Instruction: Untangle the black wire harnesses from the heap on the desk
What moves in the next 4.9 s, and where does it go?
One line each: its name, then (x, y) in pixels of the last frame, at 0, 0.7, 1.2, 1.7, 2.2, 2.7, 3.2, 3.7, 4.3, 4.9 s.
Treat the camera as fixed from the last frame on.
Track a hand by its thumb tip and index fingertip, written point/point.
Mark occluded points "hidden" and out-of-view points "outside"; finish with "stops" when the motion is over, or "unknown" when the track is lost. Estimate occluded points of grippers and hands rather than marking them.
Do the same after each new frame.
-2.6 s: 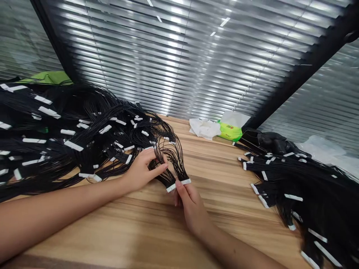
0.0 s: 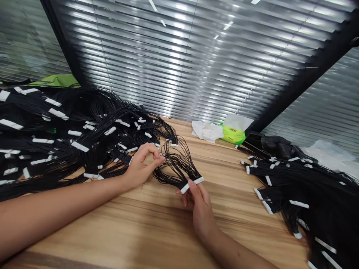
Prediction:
black wire harness with white connectors: (177, 164) (170, 166) (169, 168) (163, 171) (166, 169) (178, 160) (179, 161) (176, 163) (182, 159) (164, 175)
left hand: (162, 156)/(156, 160) (161, 151)/(169, 150) (170, 170)/(172, 163) (173, 186)/(186, 169) (174, 181)/(181, 158) (172, 185)/(175, 181) (176, 183)/(177, 182) (175, 183)/(171, 186) (156, 155)/(156, 149) (157, 146)/(159, 158)
right hand: (189, 178)/(182, 190) (180, 181)/(178, 199) (175, 184)/(174, 202) (170, 188)/(170, 208) (177, 184)/(174, 201) (186, 182)/(183, 200) (185, 180)/(183, 197) (182, 182)/(180, 199) (192, 176)/(185, 187) (175, 194)/(171, 208)

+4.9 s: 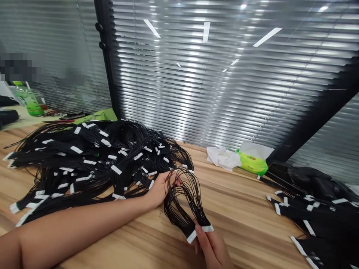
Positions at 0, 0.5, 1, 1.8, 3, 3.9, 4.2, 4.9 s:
black wire harness with white connectors: (184, 202) (185, 201) (184, 202) (205, 188) (183, 201) (202, 191) (205, 189) (205, 189)
left hand: (179, 172)/(179, 183) (192, 204)/(193, 199) (186, 194)/(193, 194) (189, 193)/(180, 197) (194, 203)/(198, 205) (184, 199)/(172, 205) (186, 187)/(179, 181) (193, 210)/(197, 210)
right hand: (197, 226)/(191, 242) (200, 216)/(195, 234) (201, 214)/(195, 230) (218, 209)/(208, 218) (199, 213)/(194, 227) (216, 219)/(202, 219) (219, 217)/(205, 216) (215, 217)/(207, 231)

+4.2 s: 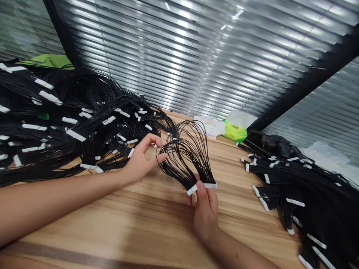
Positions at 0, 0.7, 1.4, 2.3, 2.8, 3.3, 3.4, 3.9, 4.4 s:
black wire harness with white connectors: (187, 155) (187, 155) (181, 157) (175, 163) (175, 162) (171, 172) (168, 172) (165, 170) (177, 157)
left hand: (166, 154)/(159, 149) (173, 176)/(178, 175) (175, 177)/(174, 175) (160, 139)/(162, 146) (169, 146)/(170, 132) (174, 168)/(180, 162) (173, 163)/(178, 159) (172, 166)/(179, 166) (164, 152)/(165, 144)
right hand: (199, 180)/(185, 179) (194, 180)/(186, 191) (189, 180)/(181, 192) (190, 182)/(179, 182) (190, 180)/(179, 184) (189, 181)/(177, 183) (186, 183)/(175, 188) (178, 179)/(173, 194) (187, 169)/(179, 169)

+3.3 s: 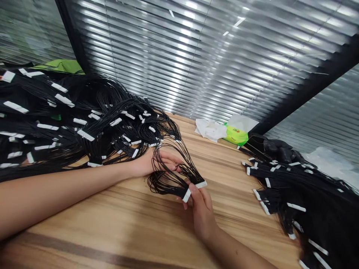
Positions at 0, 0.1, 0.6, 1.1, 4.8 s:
black wire harness with white connectors: (174, 172) (170, 172) (168, 170) (179, 158) hidden
left hand: (176, 168)/(182, 163) (175, 163)/(180, 160) (175, 167)/(181, 167) (167, 153)/(168, 146) unknown
right hand: (190, 181)/(179, 184) (188, 183)/(177, 188) (181, 179)/(175, 193) (189, 170)/(181, 170) unknown

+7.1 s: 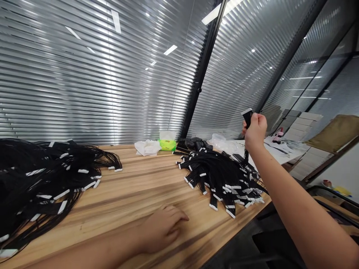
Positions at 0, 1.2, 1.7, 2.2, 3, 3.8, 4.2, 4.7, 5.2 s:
black wire harness with white connectors: (247, 142) (129, 186) (129, 178) (130, 186) (111, 196) (105, 194) (104, 194) (100, 197) (101, 197)
left hand: (176, 232)/(188, 223) (95, 171)/(110, 175) (109, 189)/(109, 176) (128, 206)/(134, 197) (125, 196)/(129, 204) (117, 200)/(125, 192) (117, 203)/(125, 191) (116, 197)/(125, 197) (116, 201)/(124, 199)
right hand: (254, 111)/(251, 118) (163, 166)/(154, 173) (149, 188)/(148, 183) (134, 195)/(129, 204) (119, 205)/(113, 215) (115, 208)/(114, 216) (114, 210)/(108, 224) (115, 208)/(110, 227) (115, 211)/(109, 227)

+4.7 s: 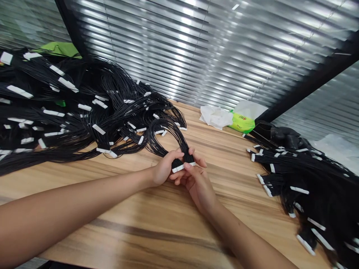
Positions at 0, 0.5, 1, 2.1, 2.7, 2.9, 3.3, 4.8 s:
black wire harness with white connectors: (171, 143) (171, 143) (172, 141) (200, 132) (202, 131) (202, 130) (206, 129) (177, 141)
left hand: (187, 152)/(192, 156) (186, 156)/(192, 158) (187, 143)/(195, 155) (196, 153)/(193, 154) (194, 152)/(192, 154) (193, 152)/(191, 155) (180, 140)/(175, 146) (191, 150)/(194, 157)
right hand: (183, 162)/(175, 176) (183, 165)/(174, 176) (183, 164)/(173, 176) (203, 155)/(196, 158) (203, 155)/(194, 158) (202, 156)/(193, 158) (208, 151)/(201, 154) (191, 166)/(187, 174)

